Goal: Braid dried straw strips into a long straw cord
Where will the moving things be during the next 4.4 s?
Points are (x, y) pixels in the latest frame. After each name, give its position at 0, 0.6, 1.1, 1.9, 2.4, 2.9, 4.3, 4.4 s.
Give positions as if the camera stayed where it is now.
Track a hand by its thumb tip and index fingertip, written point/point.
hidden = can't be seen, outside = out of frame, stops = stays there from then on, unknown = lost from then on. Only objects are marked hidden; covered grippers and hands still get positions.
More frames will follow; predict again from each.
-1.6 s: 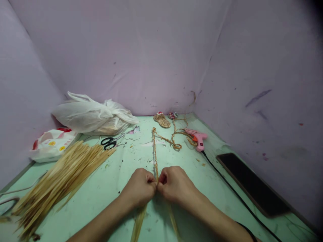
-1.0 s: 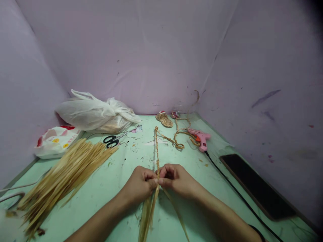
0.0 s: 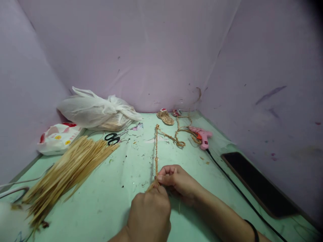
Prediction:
left hand: (157, 206)/(160, 193) (162, 182)/(159, 189) (157, 187)/(156, 190) (160, 185)/(156, 188) (154, 189)/(150, 199) (169, 214)/(164, 220) (160, 190)/(158, 196) (160, 190)/(157, 195)
right hand: (157, 181)/(160, 181) (157, 185)/(160, 181) (167, 188)/(166, 193) (160, 179)/(160, 183) (162, 186)/(161, 189) (156, 183)/(159, 186) (166, 216)/(157, 201) (166, 220)/(155, 204)

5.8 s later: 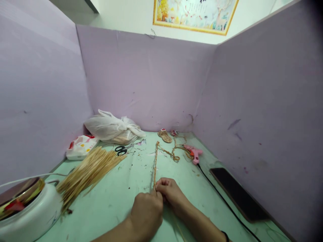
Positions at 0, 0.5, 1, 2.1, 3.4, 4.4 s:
braided straw cord: (155, 176) (156, 169) (158, 169) (157, 175) stops
right hand: (157, 190)/(156, 189) (154, 186)/(158, 188) (158, 188)/(158, 190) (160, 208)/(154, 205) (157, 191)/(158, 195) (169, 195)/(170, 199)

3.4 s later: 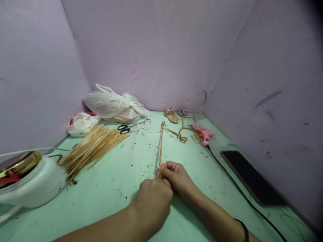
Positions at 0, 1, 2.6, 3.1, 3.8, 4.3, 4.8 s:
braided straw cord: (160, 157) (162, 156) hidden hidden (164, 165) (159, 157) (160, 160)
wide dried straw strip: hidden hidden (110, 129) (103, 152) (122, 154) (113, 156) (160, 152)
left hand: (167, 194)/(166, 193) (161, 172)/(160, 175) unknown
right hand: (160, 170)/(162, 174) (173, 174)/(174, 178) (119, 116)/(117, 116) (113, 133)/(112, 129) (121, 129)/(124, 131) (121, 139)/(120, 135) (150, 123)/(150, 127)

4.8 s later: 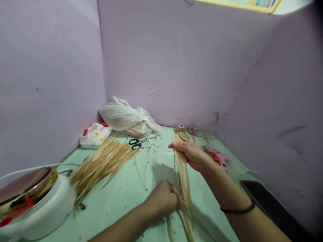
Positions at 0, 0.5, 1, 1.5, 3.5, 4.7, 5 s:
braided straw cord: (180, 187) (182, 180) (185, 179) (183, 176) (180, 181) (183, 179) (184, 180)
wide dried straw strip: (184, 178) (198, 218) (193, 232) (191, 228) (190, 233) outside (214, 238)
left hand: (182, 207)/(183, 209) (186, 203)/(182, 209) (192, 204)/(179, 208) (188, 201)/(180, 209) (182, 202)/(174, 206) (190, 201)/(183, 212) (194, 201)/(180, 209)
right hand: (171, 143)/(170, 148) (196, 199)/(186, 186) (186, 206)/(181, 195) (189, 205)/(192, 206) unknown

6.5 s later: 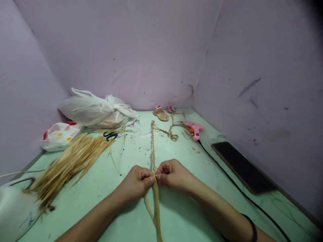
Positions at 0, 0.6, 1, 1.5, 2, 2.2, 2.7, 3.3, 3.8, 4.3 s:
left hand: (157, 180)/(148, 189) (152, 183)/(151, 192) (151, 178)/(146, 185) (151, 176)/(143, 183) (151, 176)/(144, 186) (152, 177)/(146, 184) (151, 179)/(145, 184) (149, 183)/(146, 193) (157, 187)/(153, 194) (154, 180)/(151, 187)
right hand: (159, 180)/(158, 179) (158, 179)/(157, 180) (157, 178)/(156, 181) (153, 178)/(156, 178) (149, 178)/(156, 174) (152, 177)/(158, 175) (153, 177)/(156, 176) (153, 179)/(155, 180) (150, 180)/(153, 181) (154, 181)/(155, 181)

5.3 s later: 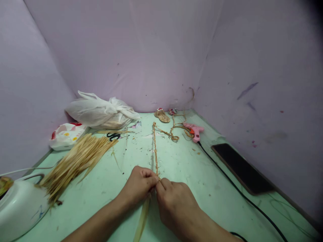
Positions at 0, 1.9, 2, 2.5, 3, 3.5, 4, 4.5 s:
braided straw cord: (156, 161) (152, 165) (151, 163) (153, 163) (154, 164) (153, 165) stops
right hand: (165, 198)/(156, 192) (151, 180)/(156, 185) (151, 180)/(156, 185) (157, 182)/(159, 187) (160, 191)/(159, 196) (157, 170)/(158, 176) (154, 185)/(158, 188) (149, 182)/(156, 186)

